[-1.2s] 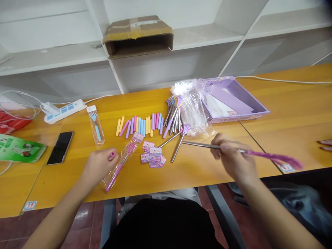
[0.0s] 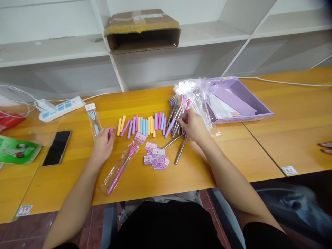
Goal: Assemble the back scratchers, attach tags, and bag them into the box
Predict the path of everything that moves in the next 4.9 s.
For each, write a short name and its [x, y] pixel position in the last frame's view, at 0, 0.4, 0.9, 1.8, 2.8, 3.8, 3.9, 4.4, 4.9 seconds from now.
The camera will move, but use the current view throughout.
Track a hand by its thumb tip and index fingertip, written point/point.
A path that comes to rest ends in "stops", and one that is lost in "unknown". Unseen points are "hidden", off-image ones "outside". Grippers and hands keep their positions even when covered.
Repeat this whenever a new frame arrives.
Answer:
pink-claw metal scratcher shaft: [182, 115] [178, 140] [186, 142] stops
purple-claw metal scratcher shaft: [179, 109] [179, 109] [179, 109] [198, 134] [229, 205] [278, 162] [253, 133] [196, 130] [197, 130]
purple handle grip: [170, 128] [170, 128] [169, 126] [171, 143] hidden [150, 138] [165, 128] hidden hidden
left hand: [113, 132]/[116, 131] [115, 133]/[118, 131] [173, 126]/[167, 123] [170, 144]/[159, 148] [167, 185]/[161, 190] [152, 144]/[151, 139] [164, 133]/[164, 123] [171, 131]/[175, 125] [168, 131]/[167, 132]
right hand: [175, 118]/[184, 118] [180, 120]/[184, 121] [192, 113]/[191, 118] [173, 136]/[185, 146] [179, 220]/[204, 204] [283, 128]/[237, 144] [226, 122]/[215, 132] [188, 125]/[192, 122] [194, 118]/[194, 116]

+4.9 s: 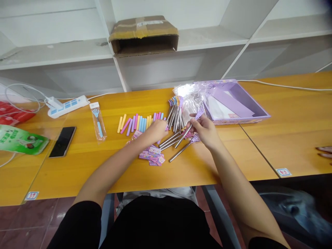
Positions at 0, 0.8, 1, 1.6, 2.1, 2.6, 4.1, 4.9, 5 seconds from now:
purple-claw metal scratcher shaft: [189, 128] [179, 120] [177, 124] [174, 128] stops
blue-claw metal scratcher shaft: [97, 118] [97, 118] [97, 118] [99, 119] [138, 146] [136, 149] [150, 140] [146, 136] [146, 135]
blue handle grip: [100, 129] [100, 129] [100, 129] [108, 143] [118, 160] [116, 164] hidden hidden hidden
clear plastic sleeve: [98, 122] [98, 122] [98, 122] [98, 122] [133, 148] [133, 151] [169, 128] [198, 119] [199, 120]
pink paper tag: [94, 106] [94, 106] [94, 106] [103, 108] [159, 127] [153, 136] hidden hidden hidden
left hand: [166, 130]/[165, 131] [116, 118]/[113, 113] [116, 121]/[113, 114] [101, 126]/[90, 117] [142, 146]/[148, 136] [145, 147]/[149, 135] [146, 152]/[145, 154] [142, 144]/[148, 144] [142, 144]/[148, 144]
right hand: [188, 118]/[190, 116] [177, 110]/[185, 114] [176, 114]/[190, 110] [184, 114]/[189, 115] [159, 129]/[164, 115] [159, 132]/[160, 134] [177, 114]/[176, 118] [198, 101]/[199, 99] [197, 103]/[200, 98]

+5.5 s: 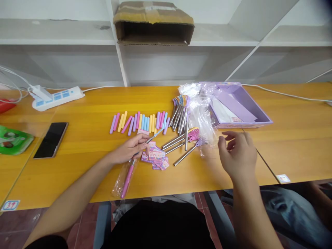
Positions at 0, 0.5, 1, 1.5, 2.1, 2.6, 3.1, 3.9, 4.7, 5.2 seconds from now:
blue-claw metal scratcher shaft: [154, 136] [180, 176] [188, 187] [203, 129] [182, 121] [178, 136] stops
blue handle grip: hidden hidden [152, 172] [103, 118] [113, 121] stops
pile of clear plastic bags: [199, 113] [199, 113] [199, 113] [199, 113] [199, 113] [199, 113] [199, 113] [199, 113] [204, 113] [212, 106]
left hand: [147, 145]/[150, 144] [159, 166]/[155, 169] [143, 163]/[142, 169] [106, 122]/[104, 117] [113, 124]/[112, 118] stops
right hand: [216, 139]/[218, 138] [160, 167]/[170, 178] [178, 177]/[190, 191] [190, 127]/[202, 139] [180, 112]/[183, 115] [229, 100]/[224, 107] [223, 105]/[231, 100] [220, 125]/[225, 123] [205, 131]/[213, 127] [225, 121]/[226, 122]

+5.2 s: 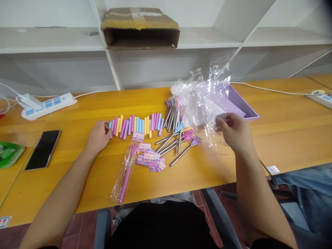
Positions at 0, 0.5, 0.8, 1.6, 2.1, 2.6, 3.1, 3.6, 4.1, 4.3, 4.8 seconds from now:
blue-claw metal scratcher shaft: [171, 138] [171, 138] [171, 138] [171, 138] [171, 138] [170, 139] [170, 127] [171, 134] [169, 139] [169, 139] [175, 135]
blue handle grip: [110, 126] [110, 126] [110, 126] [106, 132] [108, 127] [105, 128] [116, 134] [112, 142] [103, 141] stops
pile of clear plastic bags: [201, 106] [191, 105] stops
bagged pink back scratcher: [128, 169] [128, 169] [128, 169] [128, 169] [128, 169] [128, 169] [128, 169] [128, 169] [128, 169] [128, 169] [159, 146]
left hand: [110, 129]/[109, 124] [110, 129]/[110, 125] [109, 129]/[109, 124] [101, 129]/[98, 127] [109, 129]/[105, 132] [105, 131]/[102, 130] [116, 138]/[115, 137] [112, 147]/[112, 147] [105, 147]/[100, 141] [119, 160]/[110, 159] [161, 182]/[159, 167]
right hand: [216, 119]/[217, 120] [200, 114]/[203, 108] [213, 106]/[206, 101] [199, 150]/[202, 158] [191, 144]/[196, 156] [178, 133]/[174, 129] [178, 123]/[175, 123] [179, 128]/[177, 130] [175, 131]/[173, 132] [176, 130]/[173, 130] [155, 172]/[155, 169]

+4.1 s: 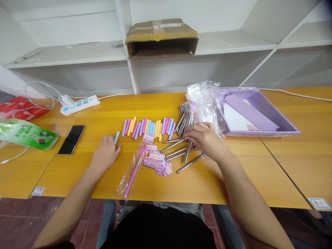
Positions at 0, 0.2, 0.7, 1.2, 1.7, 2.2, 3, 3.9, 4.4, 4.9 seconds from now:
blue-claw metal scratcher shaft: [177, 144] [177, 143] [183, 140] [183, 140] [176, 142] [176, 140] [166, 148] [163, 142] [159, 151] [159, 155]
blue handle grip: [117, 138] [116, 139] [116, 139] [115, 142] [119, 133] [141, 144] [142, 151] [138, 149] [142, 155] [145, 159]
bagged pink back scratcher: [135, 167] [135, 167] [167, 149] [226, 113] stops
left hand: [118, 143]/[114, 137] [128, 157]/[121, 155] [164, 184]/[164, 170] [117, 134]/[110, 131] [120, 133]/[118, 132] [143, 145]/[145, 143] [145, 154]/[150, 150] [144, 150]/[145, 146] [146, 157]/[148, 156] [151, 161]/[152, 158]
right hand: [186, 136]/[184, 138] [186, 135]/[183, 136] [158, 172]/[160, 170] [241, 99]/[245, 105] [183, 141]/[183, 135] [185, 139]/[181, 138] [178, 150]/[174, 148] [183, 138]/[174, 139] [167, 159]/[162, 147] [165, 161]/[160, 146]

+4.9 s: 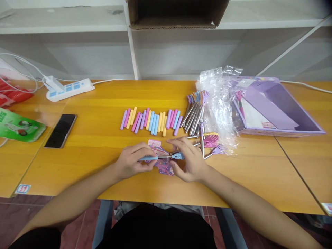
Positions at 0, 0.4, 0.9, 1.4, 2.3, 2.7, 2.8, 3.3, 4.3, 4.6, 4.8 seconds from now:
blue-claw metal scratcher shaft: [169, 157] [168, 145] [162, 152] [167, 160] [182, 159] [181, 162] [177, 163] [166, 169] [170, 172] [180, 164] [188, 160]
blue handle grip: [148, 158] [145, 148] [153, 156] [114, 172] [100, 168] [108, 175] [121, 178] [146, 181] hidden hidden hidden
left hand: [154, 160]/[156, 157] [153, 153]/[154, 146] [145, 160]/[156, 155] [110, 174]/[124, 169] [99, 171]/[101, 166] [109, 178]/[109, 172] [122, 181]/[122, 174] [145, 185]/[145, 179] [146, 185]/[163, 178] [136, 180]/[152, 172] [126, 175]/[139, 168]
right hand: [171, 161]/[167, 143] [175, 150]/[168, 142] [175, 156]/[173, 159] [227, 169]/[216, 171] [260, 169]/[257, 163] [252, 174]/[249, 165] [236, 175]/[229, 167] [199, 187]/[185, 176] [189, 182]/[188, 185] [215, 177]/[208, 170] [247, 172]/[241, 161]

